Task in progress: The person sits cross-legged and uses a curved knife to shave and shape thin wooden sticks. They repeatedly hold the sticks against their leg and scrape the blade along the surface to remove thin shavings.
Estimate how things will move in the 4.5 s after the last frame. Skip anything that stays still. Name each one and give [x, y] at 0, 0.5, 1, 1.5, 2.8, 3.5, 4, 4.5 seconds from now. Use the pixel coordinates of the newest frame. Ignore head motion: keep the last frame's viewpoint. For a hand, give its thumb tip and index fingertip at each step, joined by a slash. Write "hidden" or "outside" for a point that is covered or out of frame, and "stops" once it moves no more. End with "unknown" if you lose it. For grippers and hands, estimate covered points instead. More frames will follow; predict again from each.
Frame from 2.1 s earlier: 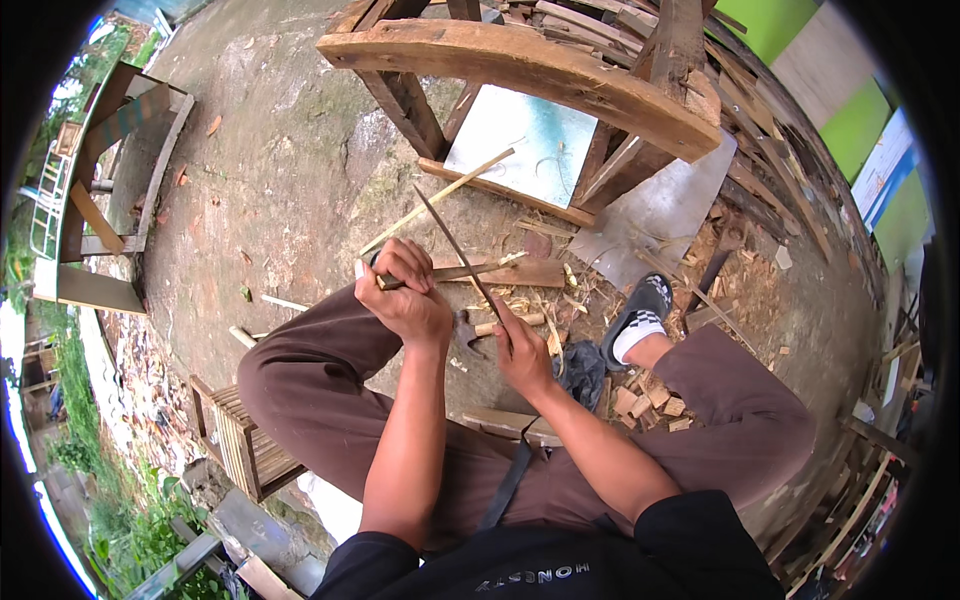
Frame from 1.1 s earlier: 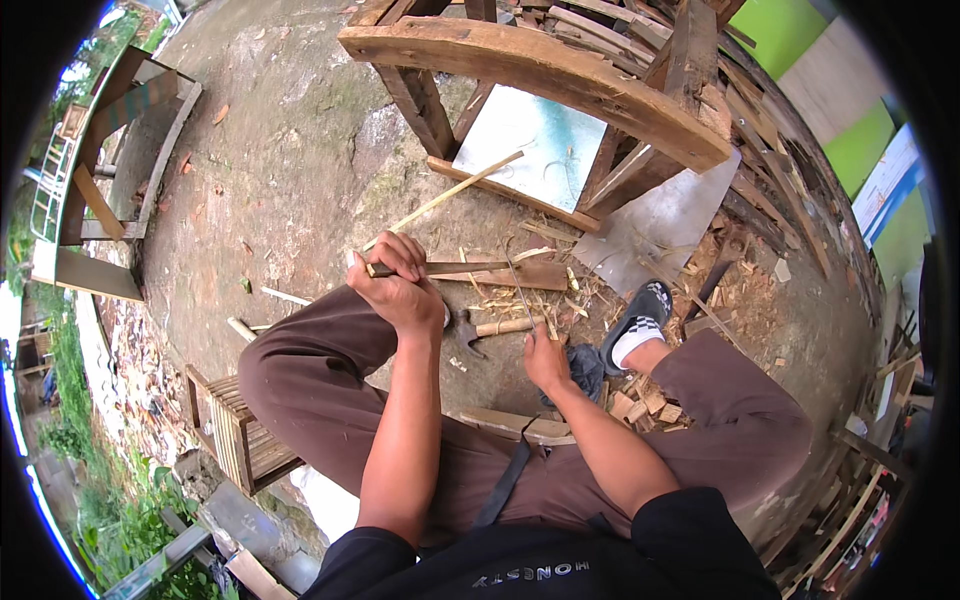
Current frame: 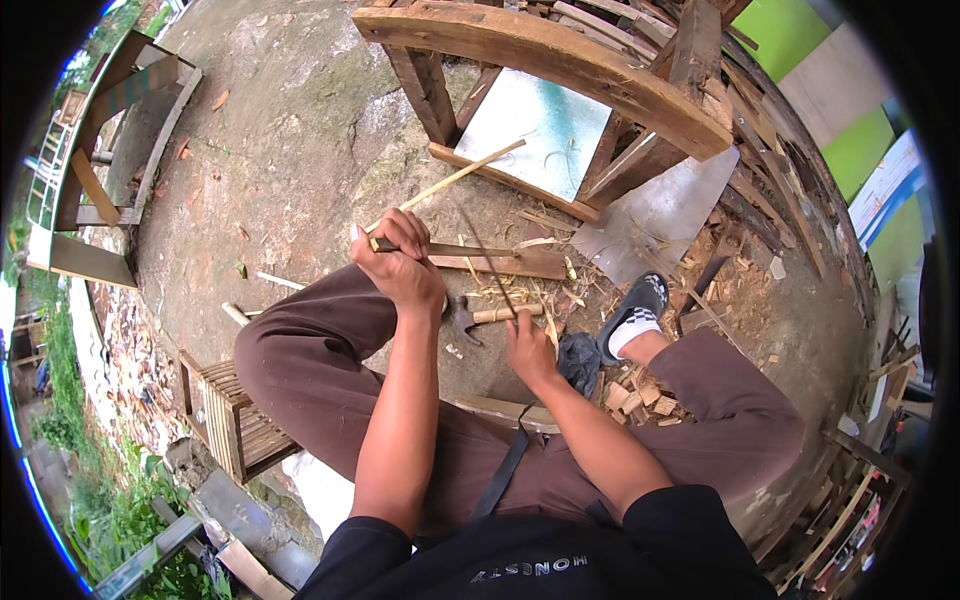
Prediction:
long steel knife with wooden handle: [494, 274] [534, 294] [527, 287] [475, 247] [470, 237] [505, 262] [493, 223] [518, 217]
flat bamboo strip: [453, 250] [445, 252] [446, 252] [452, 250] [459, 248] [474, 242] [479, 236] hidden
left hand: [349, 230]/[401, 257] [337, 231]/[388, 256] [332, 217]/[373, 256] [341, 216]/[380, 273] [346, 222]/[397, 271] [373, 212]/[422, 260] [394, 200]/[442, 249] [392, 200]/[437, 248]
right hand: [514, 324]/[523, 318] [532, 329]/[544, 327] [534, 315]/[530, 345] [496, 295]/[496, 319] [493, 290]/[497, 311] [511, 287]/[514, 311] [518, 282]/[521, 310] [526, 278]/[524, 307]

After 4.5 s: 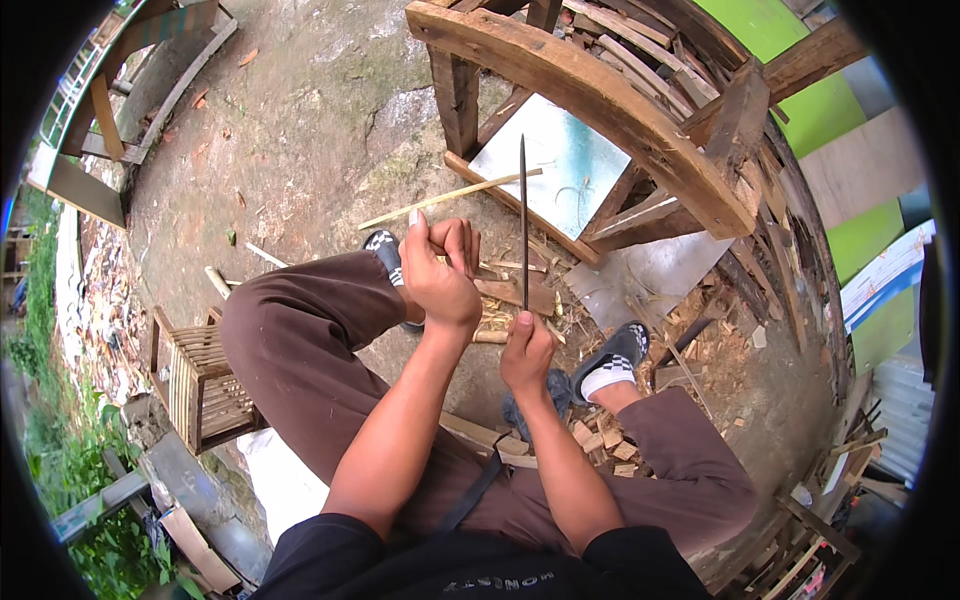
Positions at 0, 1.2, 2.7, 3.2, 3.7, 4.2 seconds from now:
long steel knife with wooden handle: [525, 247] [533, 245] [493, 277] [490, 290] stops
flat bamboo strip: hidden [497, 272] [488, 286] [479, 297] [468, 311] [475, 311]
left hand: [410, 211]/[445, 270] [426, 199]/[458, 264] [404, 225]/[444, 283] [382, 255]/[430, 305] [371, 282]/[420, 330] [364, 289]/[417, 336]
right hand: [521, 311]/[512, 337] [528, 310]/[519, 336] [500, 327]/[495, 353] [499, 328]/[490, 353] [496, 333]/[494, 354] [493, 334]/[491, 354]

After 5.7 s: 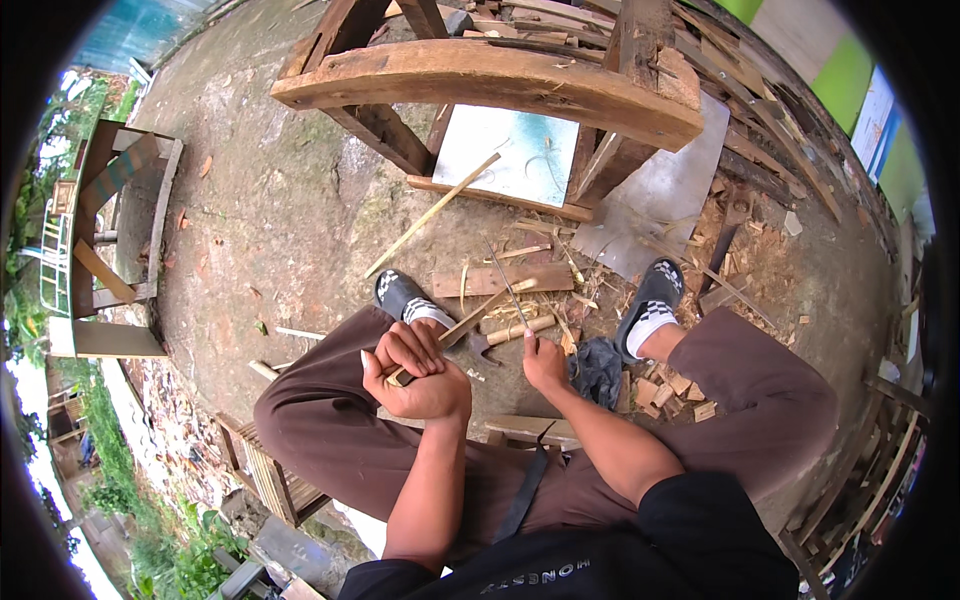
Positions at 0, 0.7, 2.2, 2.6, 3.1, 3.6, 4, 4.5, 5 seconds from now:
long steel knife with wooden handle: [511, 294] [520, 305] [541, 320] [552, 318] [559, 326] [564, 328] [554, 329] [503, 315] [482, 294]
flat bamboo strip: [462, 325] [461, 324] [436, 329] [437, 321] [433, 325] [429, 325] [437, 335] [437, 332] [449, 323]
left hand: [357, 351]/[413, 373] [360, 346]/[412, 372] [330, 324]/[362, 338] [337, 314]/[365, 328] [333, 320]/[360, 332] [329, 307]/[366, 326] [333, 293]/[377, 325] [308, 318]/[369, 355] [317, 320]/[377, 363]
right hand: [522, 331]/[528, 348] [527, 332]/[527, 356] [553, 355]/[561, 366] [566, 350]/[580, 365] [573, 348]/[587, 358] [581, 343]/[598, 353] [569, 346]/[568, 331] [522, 347]/[516, 326] [523, 343]/[516, 321]

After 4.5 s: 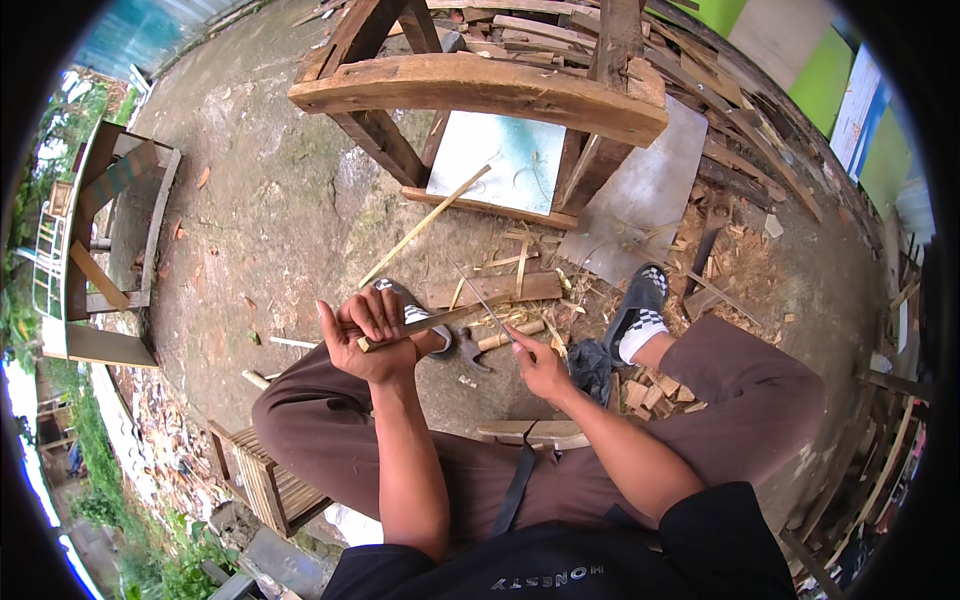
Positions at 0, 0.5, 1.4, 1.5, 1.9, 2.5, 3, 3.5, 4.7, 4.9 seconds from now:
long steel knife with wooden handle: [495, 318] [474, 296] [489, 295] [468, 293] [491, 300] [468, 294] [499, 293] [485, 292] [509, 305] [523, 306]
flat bamboo strip: [435, 319] [447, 310] [445, 310] [445, 312] [446, 312] [446, 311] [454, 309] [448, 311] [436, 305] [431, 307]
left hand: [312, 305]/[370, 341] [321, 305]/[378, 348] [329, 298]/[380, 343] [330, 298]/[382, 341] [331, 302]/[383, 342] [331, 305]/[383, 341] [336, 301]/[386, 340] [335, 299]/[384, 339] [315, 299]/[357, 335] [311, 298]/[352, 334]
right hand: [514, 349]/[508, 329] [515, 344]/[508, 323] [515, 339]/[509, 317] [513, 339]/[508, 316] [520, 341]/[517, 320] [508, 338]/[502, 317] [516, 333]/[512, 312] [513, 332]/[510, 312] [518, 331]/[514, 312] [528, 331]/[525, 314]

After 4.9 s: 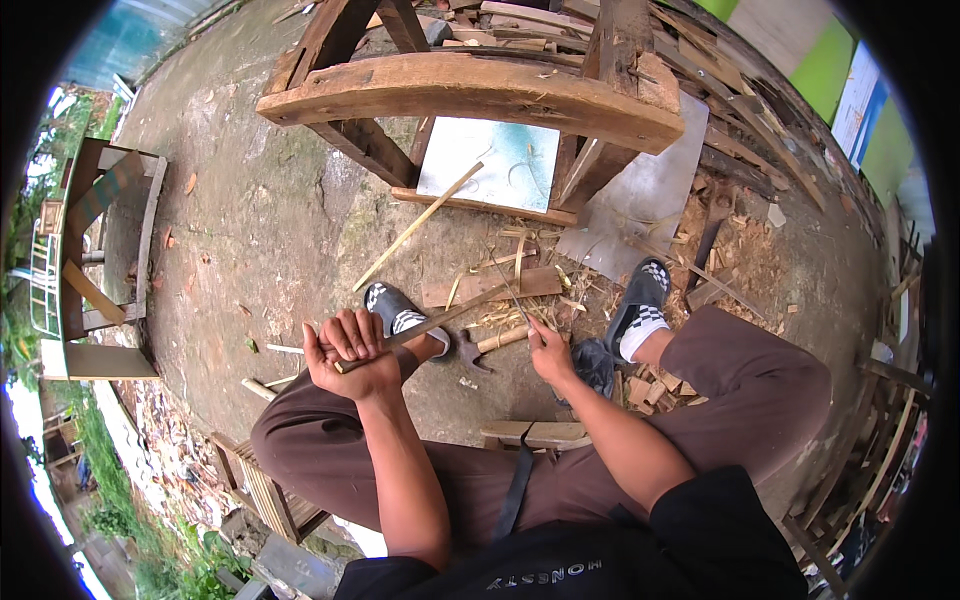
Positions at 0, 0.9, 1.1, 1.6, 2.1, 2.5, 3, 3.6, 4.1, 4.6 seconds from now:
long steel knife with wooden handle: [521, 306] [531, 298] [531, 304] [539, 282] [532, 312] [531, 302] [529, 287] [534, 313] [530, 308] [525, 305]
left hand: [300, 324]/[345, 359] [298, 332]/[352, 347] [307, 333]/[359, 325] [331, 311]/[397, 314] [314, 317]/[363, 327] [314, 299]/[366, 302] [309, 299]/[362, 305] [310, 310]/[366, 309] [312, 314]/[367, 313] [311, 323]/[365, 320]
right hand: [527, 332]/[523, 314] [544, 330]/[545, 316] [545, 323]/[537, 329] [557, 314]/[546, 321] [553, 348]/[554, 327] [556, 345]/[552, 324] [545, 348]/[545, 314] stops

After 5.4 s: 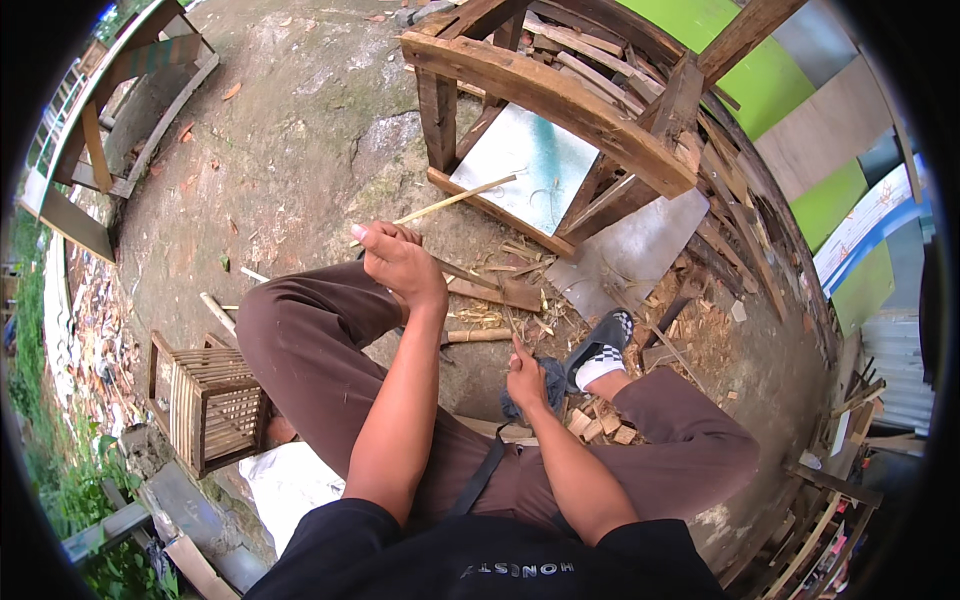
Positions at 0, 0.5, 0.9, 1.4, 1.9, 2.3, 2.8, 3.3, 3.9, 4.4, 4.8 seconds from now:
long steel knife with wooden handle: [509, 315] [504, 318] [490, 316] [493, 310] [496, 311] [495, 309] [510, 309] [644, 261] [717, 272] [695, 266] [701, 272]
flat bamboo strip: [454, 270] [455, 273] [457, 281] [453, 273] [453, 271] [444, 271] [453, 269] [412, 224] [480, 224] [487, 233] [513, 247]
left hand: [355, 228]/[399, 250] [358, 230]/[409, 259] [368, 237]/[416, 262] [369, 248]/[413, 273] [360, 249]/[405, 273] [343, 249]/[389, 271] [344, 238]/[387, 264] [201, 126]/[238, 175] [222, 148]/[235, 186] [231, 139]/[243, 178] [233, 141]/[247, 180]
right hand: [519, 359]/[520, 334] [514, 359]/[515, 337] [502, 359]/[502, 331] [504, 356]/[506, 327] [504, 355]/[506, 327] [502, 352]/[505, 324] [509, 352]/[513, 328] [629, 350]/[625, 345] [681, 301]/[664, 297] [648, 310]/[636, 308] [650, 311]/[641, 304]

